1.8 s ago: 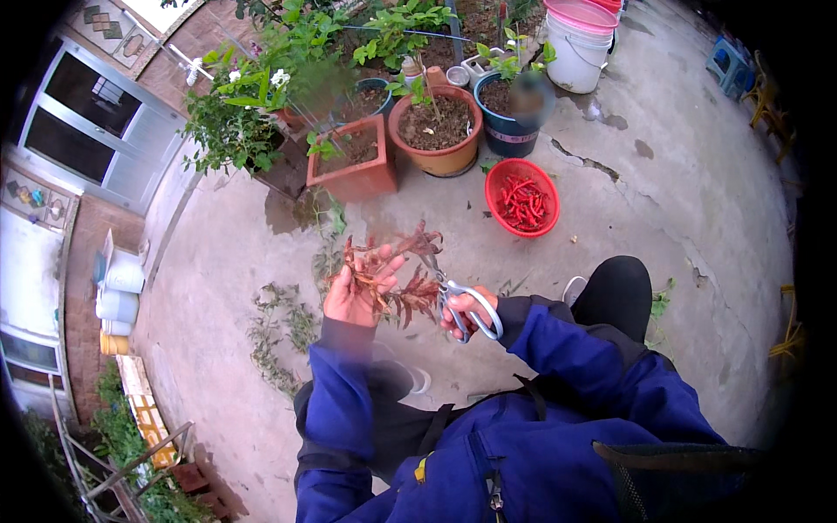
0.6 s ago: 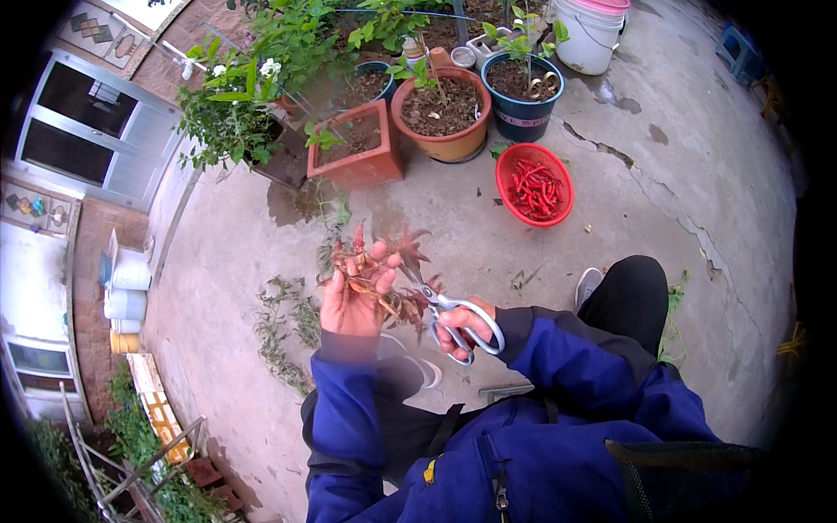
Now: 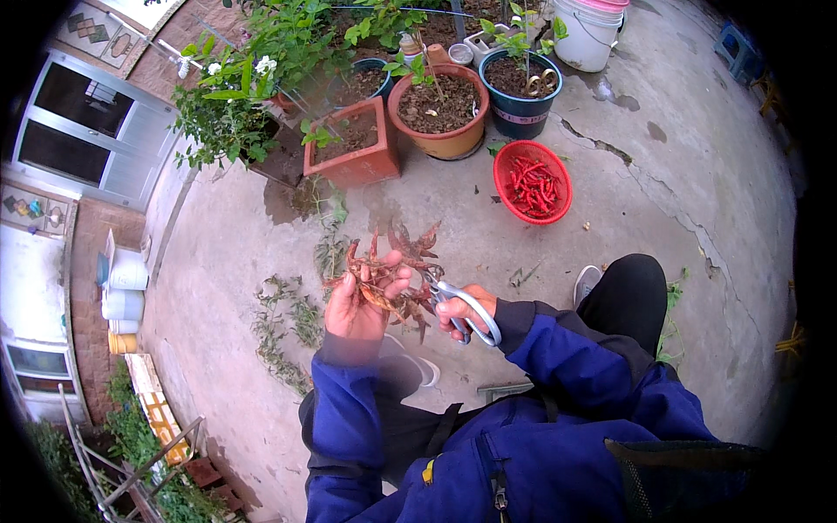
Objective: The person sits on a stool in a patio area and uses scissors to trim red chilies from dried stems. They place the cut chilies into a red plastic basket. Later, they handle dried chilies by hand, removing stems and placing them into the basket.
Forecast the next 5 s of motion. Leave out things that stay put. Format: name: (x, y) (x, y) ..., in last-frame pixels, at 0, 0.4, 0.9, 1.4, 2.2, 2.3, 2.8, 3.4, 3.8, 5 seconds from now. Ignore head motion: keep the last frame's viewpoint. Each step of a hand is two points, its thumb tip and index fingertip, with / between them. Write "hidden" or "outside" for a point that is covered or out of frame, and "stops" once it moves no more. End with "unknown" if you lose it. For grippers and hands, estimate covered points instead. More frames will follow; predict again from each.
scissors with pale blue-grey handles: (452, 299) (451, 297) (456, 291) (455, 279) (505, 291) (506, 296) (513, 316) stops
bunch of dried red chilies: (386, 278) (389, 280) (394, 278) (398, 282) (384, 282) (383, 283) (395, 281) (389, 277) (387, 287) (376, 295)
left hand: (346, 273)/(375, 259) (351, 272)/(377, 263) (355, 271)/(382, 258) (360, 273)/(384, 262) (342, 266)/(359, 260) (343, 265)/(360, 255) (364, 262)/(374, 244) (392, 266)/(389, 246) (375, 267)/(372, 267) (362, 282)/(360, 275)
right hand: (437, 301)/(443, 321) (435, 300)/(455, 323) (439, 295)/(446, 314) (440, 290)/(453, 303) (510, 305)/(520, 295) (511, 310)/(520, 299) (431, 252)/(425, 263) (412, 239)/(403, 230) (426, 238)/(428, 230) (406, 268)/(393, 262)

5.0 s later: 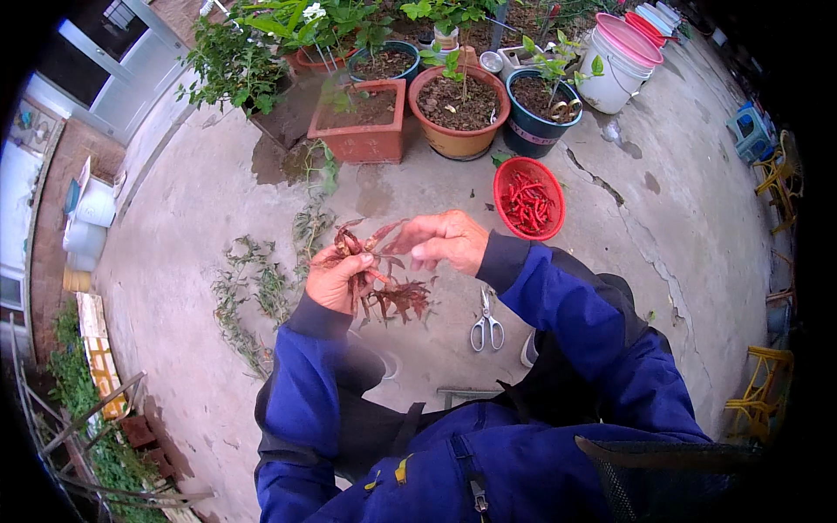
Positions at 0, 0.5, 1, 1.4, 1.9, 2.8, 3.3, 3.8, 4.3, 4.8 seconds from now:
bunch of dried red chilies: (378, 272) (349, 265) (341, 271) (340, 269) (361, 281) (365, 296) (387, 298) (393, 299) (369, 288) (397, 304)
left hand: (366, 255)/(364, 247) (343, 243)/(333, 240) (320, 262)/(318, 256) (329, 267)/(328, 254) (368, 271)/(354, 246) (350, 264)/(352, 263) (396, 277)/(394, 253) (389, 276)/(396, 281) (370, 266)/(373, 278) (388, 275)/(394, 283)
right hand: (418, 250)/(403, 242) (462, 217)/(464, 212) (467, 244)/(463, 239) (445, 250)/(444, 248) (411, 243)/(414, 251) (460, 220)/(470, 225) (426, 264)/(436, 276) (447, 244)/(451, 246) (416, 264)/(408, 246) (435, 219)/(440, 224)

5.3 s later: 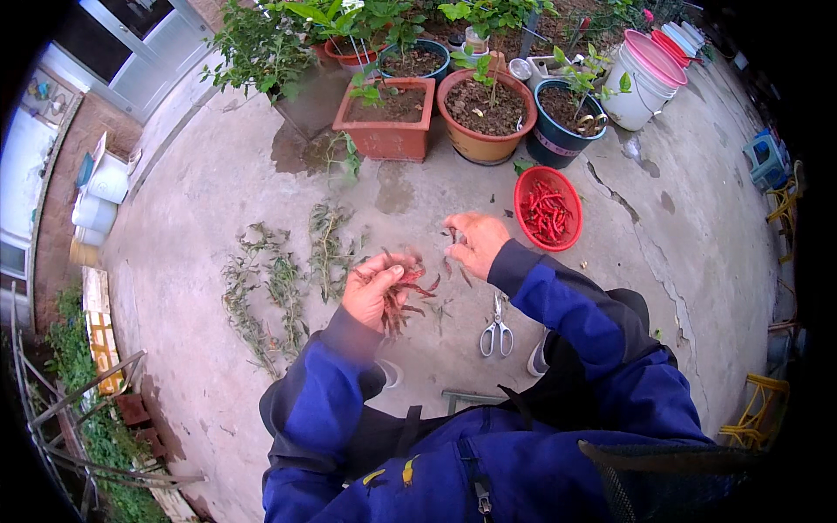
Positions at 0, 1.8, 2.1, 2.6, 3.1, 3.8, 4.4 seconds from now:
bunch of dried red chilies: (400, 290) (399, 297) (389, 283) (417, 297) (404, 283) (409, 289) (405, 290)
left hand: (401, 267)/(411, 261) (394, 274)/(395, 275) (380, 255)/(393, 258) (388, 248)/(406, 257) (408, 268)/(413, 261) (404, 261)/(405, 257) (410, 268)/(411, 259)
right hand: (451, 245)/(450, 230) (498, 196)/(493, 202) (447, 247)/(441, 227) (433, 277)/(423, 257) (440, 254)/(446, 249) (430, 258)/(423, 236) (436, 265)/(435, 258)

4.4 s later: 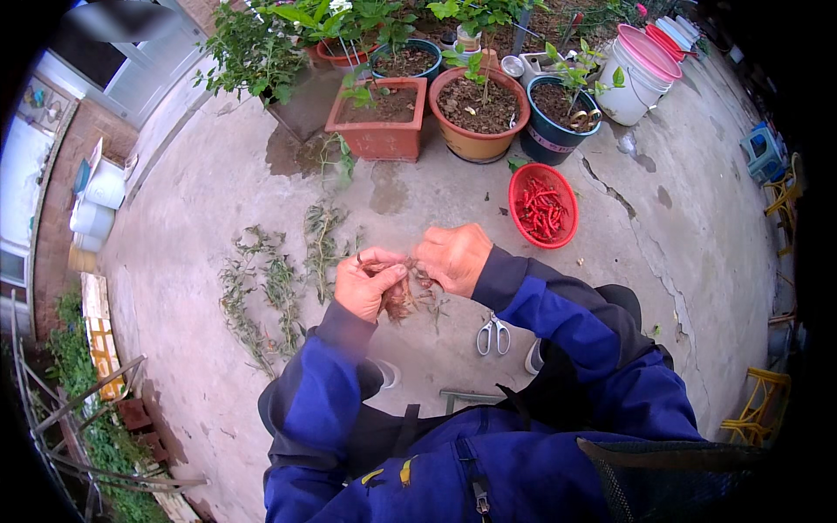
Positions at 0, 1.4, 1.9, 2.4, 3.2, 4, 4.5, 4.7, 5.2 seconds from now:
bunch of dried red chilies: (398, 290) (349, 281) (365, 280) (405, 288) (348, 278) (406, 286) (405, 291) (396, 302) (316, 312)
left hand: (402, 268)/(403, 259) (325, 247)/(323, 238) (352, 254)/(353, 248) (370, 257)/(376, 248) (329, 245)/(326, 242) (400, 262)/(402, 249) (407, 268)/(419, 262) (395, 275)/(407, 272) (292, 268)/(305, 272)
right hand: (428, 265)/(427, 258) (488, 192)/(489, 193) (440, 236)/(429, 209) (416, 276)/(405, 271) (434, 235)/(427, 229) (420, 265)/(412, 261) (420, 264)/(420, 260) (410, 268)/(410, 271) (463, 225)/(461, 227)

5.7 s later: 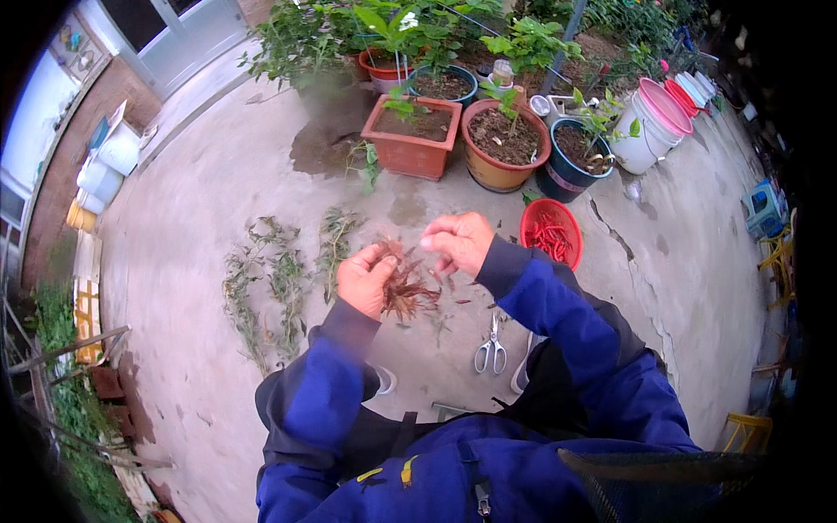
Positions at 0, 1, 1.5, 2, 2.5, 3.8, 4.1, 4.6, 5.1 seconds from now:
bunch of dried red chilies: (402, 286) (381, 272) (418, 290) (438, 296) (397, 289) (411, 289) (403, 287) (435, 299) (440, 287)
left hand: (392, 259)/(399, 250) (369, 244)/(378, 245) (408, 268)/(418, 264) (436, 278)/(438, 282) (385, 253)/(392, 255) (401, 259)/(407, 263) (391, 252)/(399, 255) (430, 258)/(428, 256) (446, 278)/(450, 262)
right hand: (428, 246)/(425, 244) (499, 223)/(499, 217) (476, 230)/(475, 212) (451, 273)/(451, 266) (488, 221)/(489, 221) (508, 204)/(517, 208) (501, 200)/(499, 194) (431, 281)/(432, 268) (455, 246)/(451, 244)

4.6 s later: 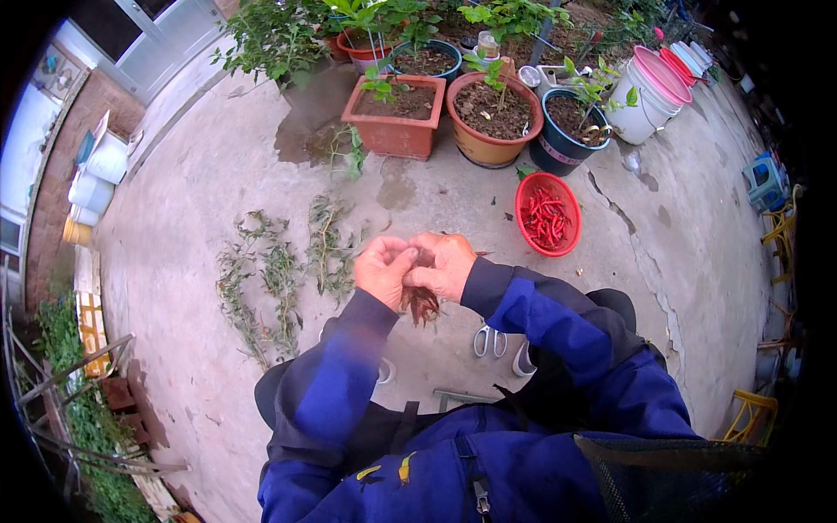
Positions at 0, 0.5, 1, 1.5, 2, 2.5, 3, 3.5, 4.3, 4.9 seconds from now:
bunch of dried red chilies: (418, 292) (423, 279) (383, 283) (379, 270) (411, 284) (384, 276) (360, 279) (403, 273) (377, 281) (298, 268)
left hand: (410, 248)/(409, 246) (429, 268)/(433, 251) (388, 257)/(393, 248) (375, 240)/(376, 245) (409, 248)/(408, 247) (372, 243)/(374, 239) (348, 235)/(349, 232) (362, 228)/(393, 228) (365, 263)/(371, 261) (283, 245)/(290, 239)
right hand: (413, 273)/(414, 258) (435, 234)/(432, 232) (494, 178)/(497, 178) (470, 203)/(469, 199) (425, 259)/(429, 256) (489, 193)/(495, 193) (453, 239)/(450, 228) (409, 266)/(405, 274) (510, 171)/(513, 182) (496, 181)/(495, 191)

